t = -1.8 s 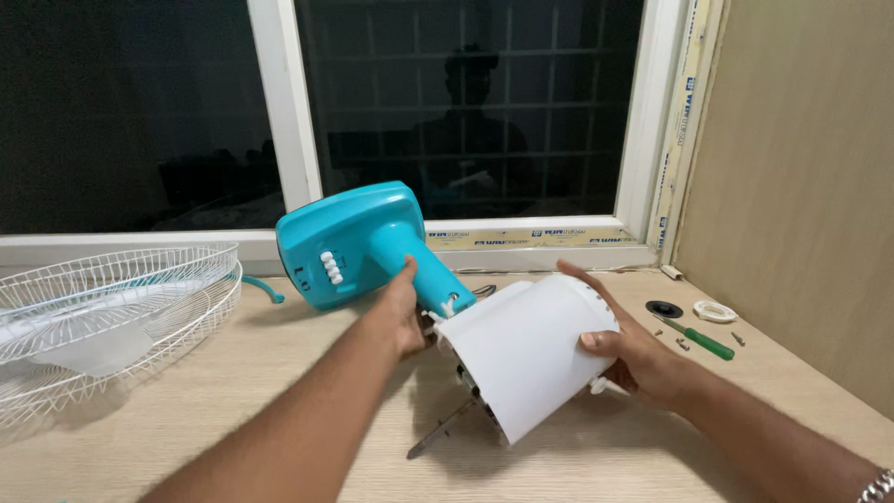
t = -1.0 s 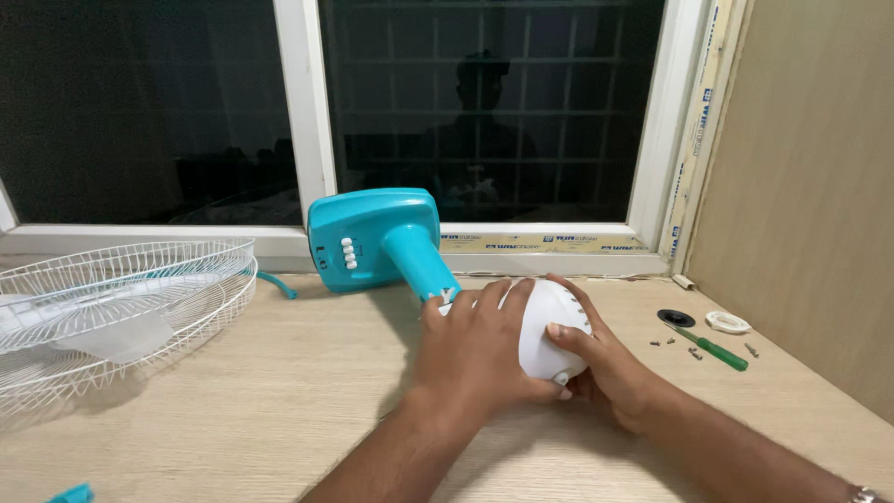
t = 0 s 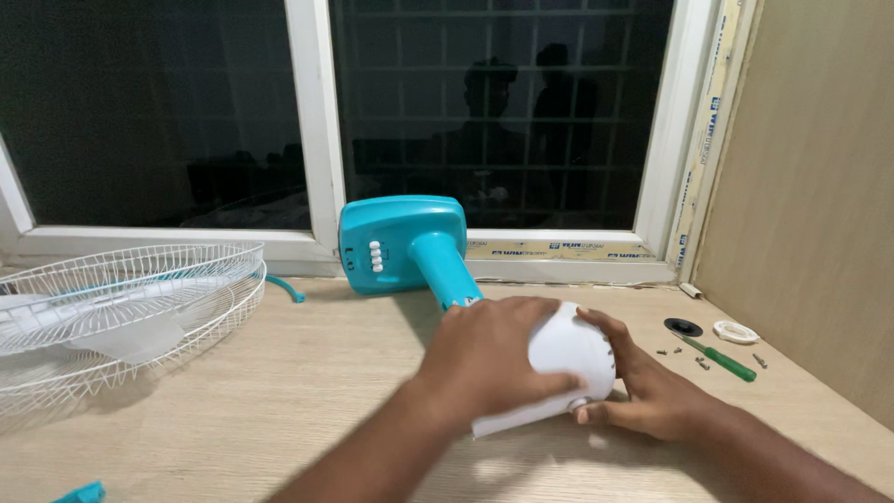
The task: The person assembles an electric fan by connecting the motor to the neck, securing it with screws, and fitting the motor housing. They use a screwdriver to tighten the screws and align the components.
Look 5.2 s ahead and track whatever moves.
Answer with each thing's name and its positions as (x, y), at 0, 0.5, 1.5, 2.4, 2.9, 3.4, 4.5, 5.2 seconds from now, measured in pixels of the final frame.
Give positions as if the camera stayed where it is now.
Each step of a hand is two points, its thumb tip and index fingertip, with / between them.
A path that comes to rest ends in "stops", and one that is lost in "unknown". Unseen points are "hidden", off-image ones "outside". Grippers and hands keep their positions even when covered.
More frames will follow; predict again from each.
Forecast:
teal fan stand with motor: (437, 260) (431, 257) (371, 280) (377, 256) (363, 260) (372, 255) (378, 254) (381, 259)
white plastic motor housing: (545, 358) (525, 364) (539, 354) (558, 320) (553, 314) (556, 301) (534, 312) (522, 325)
left hand: (573, 384)/(542, 300) (455, 263)/(442, 296) (413, 281)/(417, 300) (566, 385)/(546, 272) (574, 348)/(562, 253) (583, 325)/(562, 237) (517, 383)/(462, 345) (515, 327)/(463, 381)
right hand: (579, 414)/(579, 304) (573, 414)/(571, 308) (580, 392)/(556, 302) (579, 366)/(569, 277) (571, 335)/(565, 288) (587, 310)/(575, 282) (555, 328)/(548, 260) (555, 370)/(540, 273)

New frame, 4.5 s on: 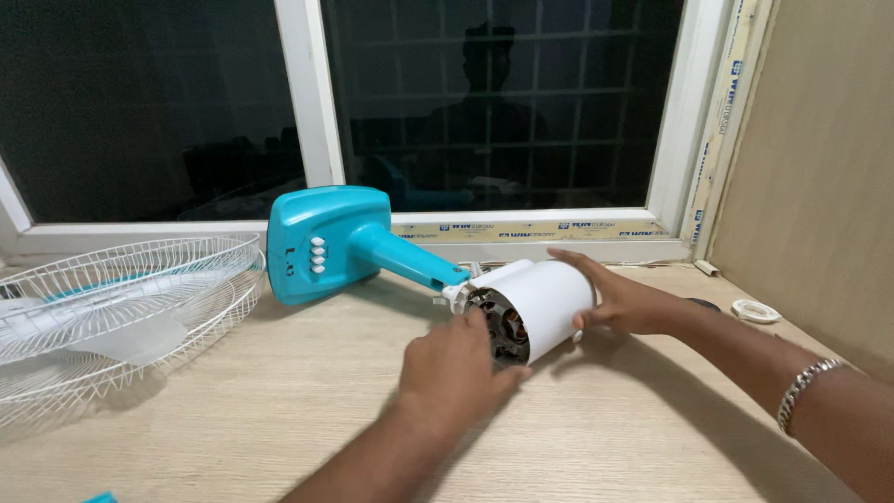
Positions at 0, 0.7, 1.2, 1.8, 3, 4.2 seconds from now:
teal fan stand with motor: (377, 249) (380, 254) (387, 244) (389, 249) (393, 252) (394, 261)
white plastic motor housing: (539, 305) (527, 321) (525, 287) (533, 290) (555, 305) (743, 213)
left hand: (524, 380)/(466, 341) (521, 323)/(468, 378) (505, 293)/(464, 330) (453, 322)/(458, 332) (470, 325)/(477, 344) (540, 343)/(536, 349)
right hand: (562, 321)/(553, 250) (562, 365)/(546, 265) (605, 270)/(553, 247) (586, 272)/(578, 222) (580, 364)/(599, 244) (745, 247)/(828, 201)

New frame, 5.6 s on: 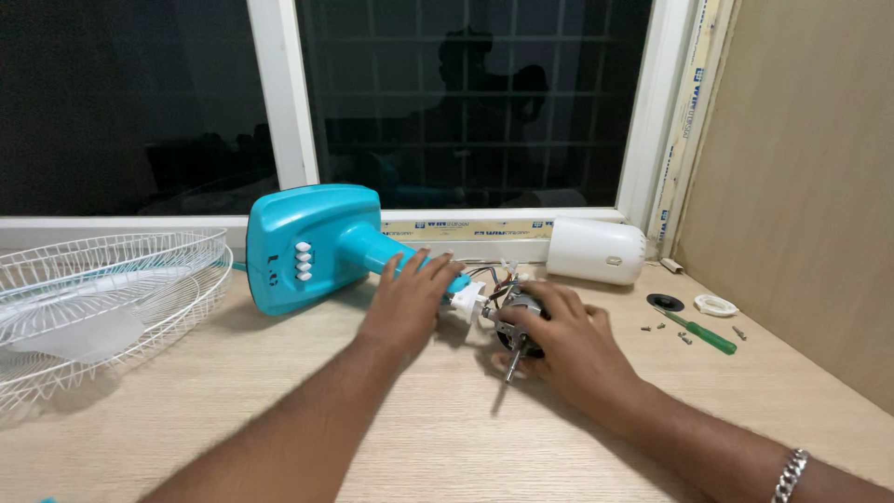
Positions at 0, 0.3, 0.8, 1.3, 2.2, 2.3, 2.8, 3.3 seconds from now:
teal fan stand with motor: (366, 251) (350, 265) (297, 307) (277, 310) (292, 315) (293, 310) (312, 324) (319, 330)
left hand: (434, 310)/(462, 264) (418, 307)/(457, 277) (394, 348)/(443, 312) (403, 367)/(438, 265) (419, 356)/(428, 309) (420, 358)/(429, 306) (408, 335)/(419, 314) (415, 343)/(429, 323)
right hand: (500, 373)/(503, 312) (514, 358)/(496, 329) (529, 350)/(517, 310) (524, 310)/(527, 274) (528, 277)/(535, 270) (526, 270)/(535, 265) (530, 279)/(562, 250) (432, 425)/(455, 395)

